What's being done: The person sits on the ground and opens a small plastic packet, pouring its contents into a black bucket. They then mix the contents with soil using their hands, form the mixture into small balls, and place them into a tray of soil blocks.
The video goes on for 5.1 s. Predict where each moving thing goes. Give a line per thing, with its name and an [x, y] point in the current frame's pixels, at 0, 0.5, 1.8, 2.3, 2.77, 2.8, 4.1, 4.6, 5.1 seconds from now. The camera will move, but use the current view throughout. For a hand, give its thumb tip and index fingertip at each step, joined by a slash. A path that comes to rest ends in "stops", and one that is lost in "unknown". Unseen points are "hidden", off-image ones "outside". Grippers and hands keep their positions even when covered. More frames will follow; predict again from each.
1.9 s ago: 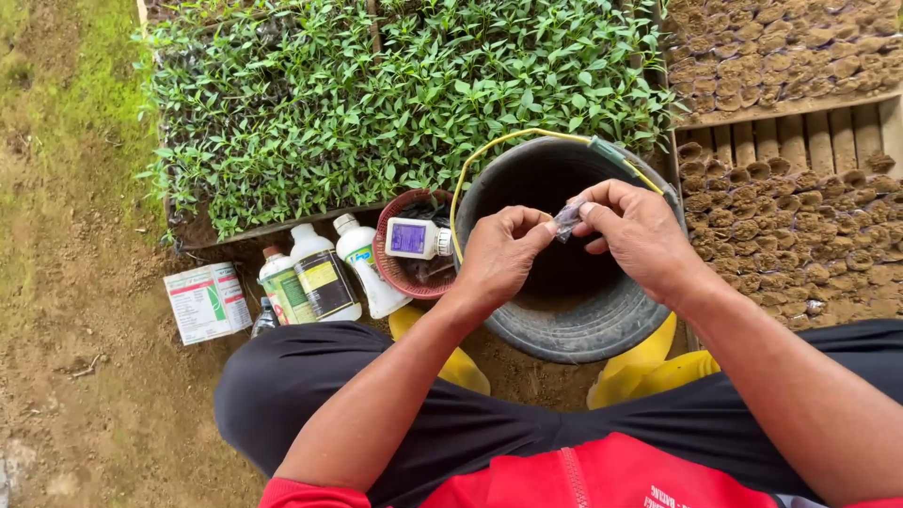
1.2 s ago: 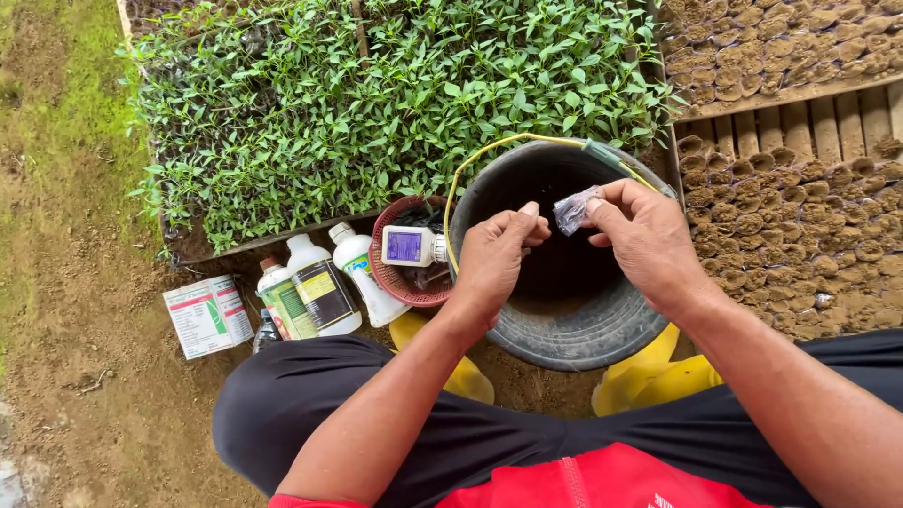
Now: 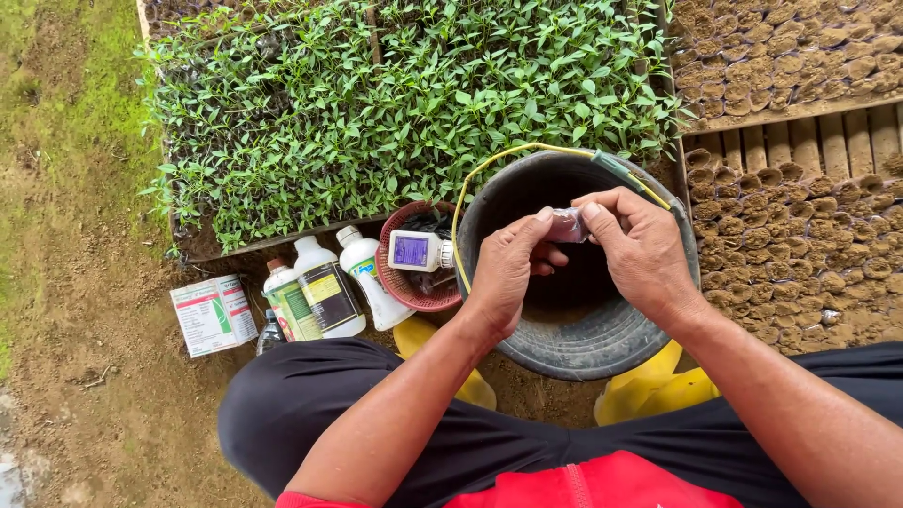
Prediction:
small clear plastic seedling bag: [566, 224] [571, 211] [577, 209] [579, 209] [574, 208] [574, 209] [512, 210] [507, 209] [546, 198]
left hand: [550, 211]/[569, 218] [532, 203]/[574, 197] [541, 207]/[572, 196] [554, 215]/[577, 199] [549, 213]/[573, 197] [549, 213]/[573, 197] [523, 234]/[535, 195] [521, 236]/[525, 190] [555, 247]/[554, 191]
right hand: [588, 203]/[574, 208] [605, 188]/[582, 189] [605, 191]/[602, 183] [600, 201]/[594, 193] [587, 202]/[588, 193] [582, 200]/[586, 191] [569, 283]/[576, 260] [550, 297]/[560, 309] [502, 303]/[491, 266]

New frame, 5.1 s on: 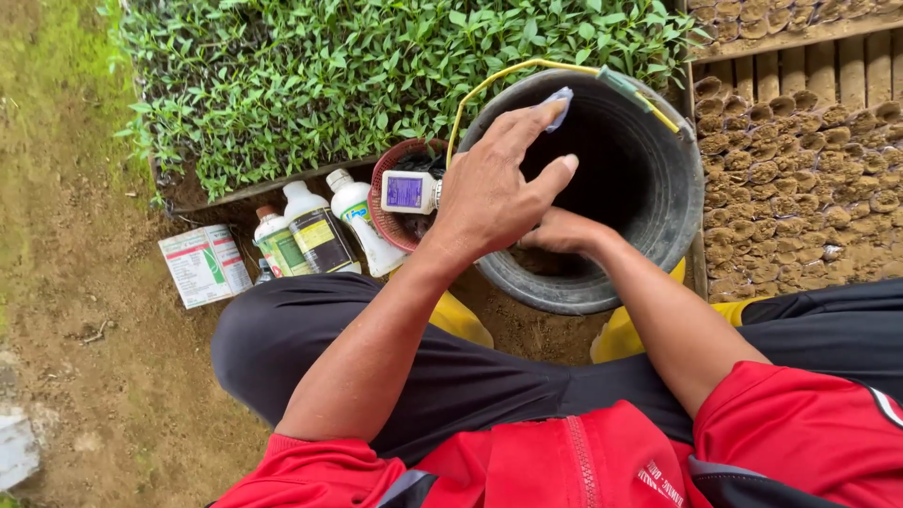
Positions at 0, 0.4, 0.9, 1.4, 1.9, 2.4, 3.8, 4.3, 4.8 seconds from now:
small clear plastic seedling bag: [556, 109] [532, 139] [560, 179] [565, 180] [563, 181] [564, 181] [560, 171] stops
left hand: [565, 161]/[564, 103] [551, 203]/[539, 145] [576, 242]/[569, 193] [578, 242]/[573, 192] [577, 240]/[573, 190] [576, 240]/[572, 191] [555, 214]/[567, 178] [546, 212]/[565, 177] [555, 216]/[566, 179]
right hand: [505, 239]/[493, 204] [582, 124]/[571, 146] [621, 64]/[604, 119] [610, 80]/[603, 140] [606, 92]/[598, 145] [601, 96]/[589, 154] [510, 240]/[514, 235] [530, 221]/[542, 225] [628, 81]/[597, 109]

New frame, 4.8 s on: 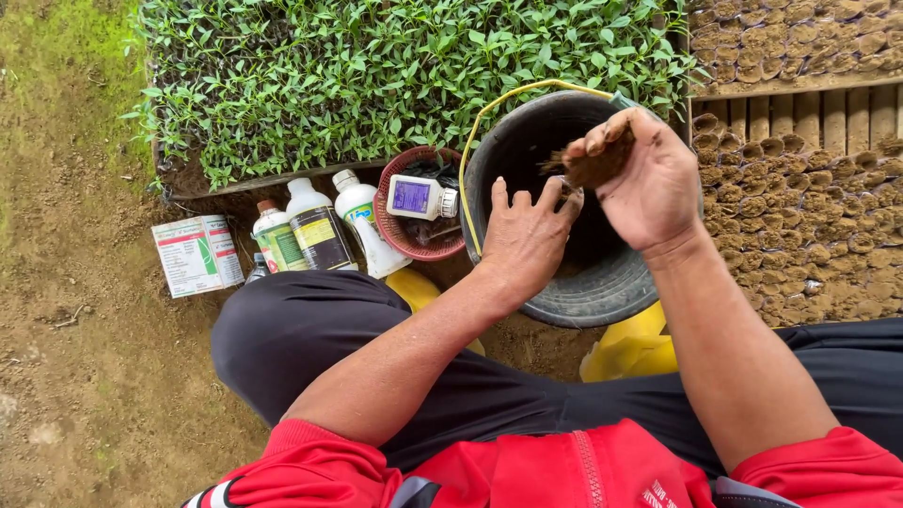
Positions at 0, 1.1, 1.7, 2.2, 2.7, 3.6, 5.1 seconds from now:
small clear plastic seedling bag: [569, 190] [578, 180] [587, 155] [596, 131] [603, 130] [594, 154] [545, 99]
left hand: [559, 233]/[573, 198] [575, 227]/[582, 184] [648, 181]/[650, 133] [540, 106]/[608, 118] [568, 93]/[607, 114] [568, 99]/[617, 137] [509, 67]/[573, 84]
right hand: [642, 109]/[612, 133] [589, 206]/[564, 153] [587, 179]/[581, 160] [584, 143]/[592, 109] [588, 154]/[604, 99] [653, 135]/[625, 83] [523, 261]/[539, 264]

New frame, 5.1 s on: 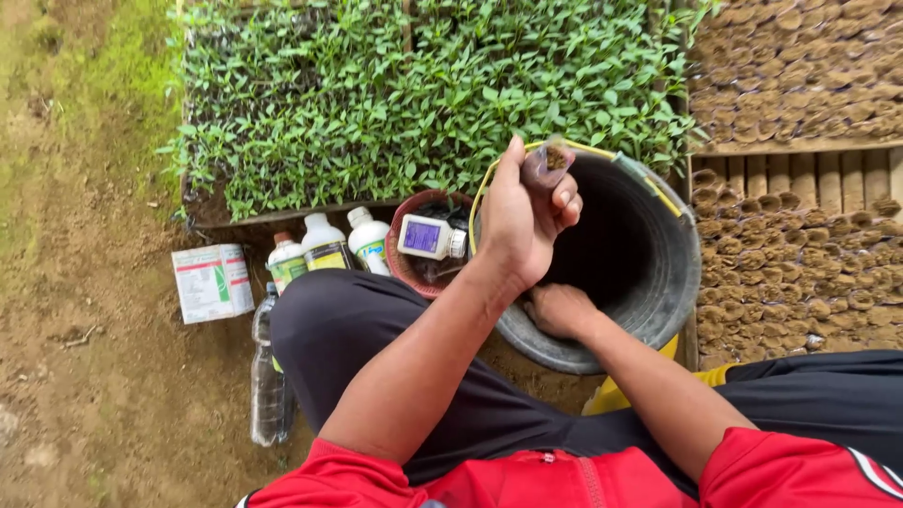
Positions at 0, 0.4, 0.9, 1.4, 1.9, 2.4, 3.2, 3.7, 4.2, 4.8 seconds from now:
small clear plastic seedling bag: [547, 167] [545, 175] [543, 189] [551, 190] [560, 202] [556, 199] [549, 205] [553, 204] [557, 208] [575, 220]
left hand: [515, 137]/[573, 156] [520, 140]/[576, 167] [520, 158]/[568, 183] [532, 156]/[572, 185] [540, 169]/[579, 203] [534, 169]/[575, 203] [530, 172]/[568, 207] [533, 172]/[574, 206] [536, 175]/[577, 209] [560, 187]/[597, 223]
right hand: [524, 306]/[540, 309] [535, 278]/[542, 293] [629, 190]/[616, 215] [669, 160]/[658, 197] [684, 152]/[679, 196] [688, 140]/[682, 179] [709, 148]/[704, 187] [715, 151]/[709, 185] [720, 151]/[713, 187] [729, 145]/[708, 183]

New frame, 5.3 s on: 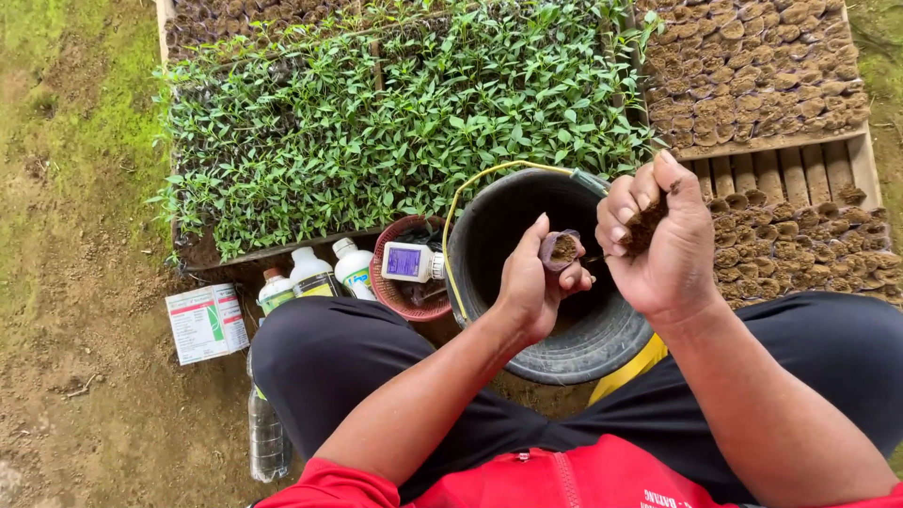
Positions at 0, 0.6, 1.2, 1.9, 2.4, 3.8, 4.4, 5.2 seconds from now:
small clear plastic seedling bag: [559, 251] [570, 258] [568, 251] [534, 225] stops
left hand: [545, 218]/[582, 252] [558, 220]/[584, 252] [549, 214]/[574, 250] [516, 188]/[545, 221] stops
right hand: [661, 154]/[648, 203] [638, 163]/[634, 220] [645, 157]/[641, 220] [574, 224]/[530, 214] [585, 223]/[545, 221] [584, 219]/[526, 220] [576, 222]/[519, 226] [578, 224]/[522, 218]

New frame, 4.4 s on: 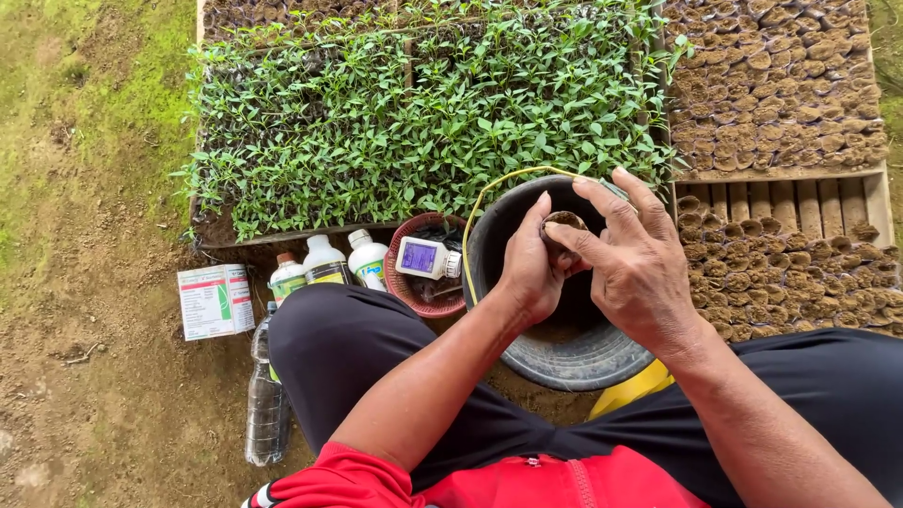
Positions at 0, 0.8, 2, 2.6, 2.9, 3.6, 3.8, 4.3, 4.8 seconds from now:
small clear plastic seedling bag: [563, 234] [558, 232] [570, 241] [646, 205] [808, 153] [756, 185] [725, 180] [702, 182] [695, 182]
left hand: [550, 196]/[576, 229] [546, 194]/[576, 225] [546, 199]/[578, 200] [543, 232]/[522, 244] [519, 237]/[513, 183] [501, 224]/[472, 212] stops
right hand: [606, 227]/[549, 227] [608, 230]/[554, 219] [564, 238]/[562, 215] [652, 208]/[640, 192] [801, 155]/[787, 144] [753, 186]/[762, 187] [721, 183]/[729, 180] [696, 183]/[707, 177] [687, 185]/[706, 177]

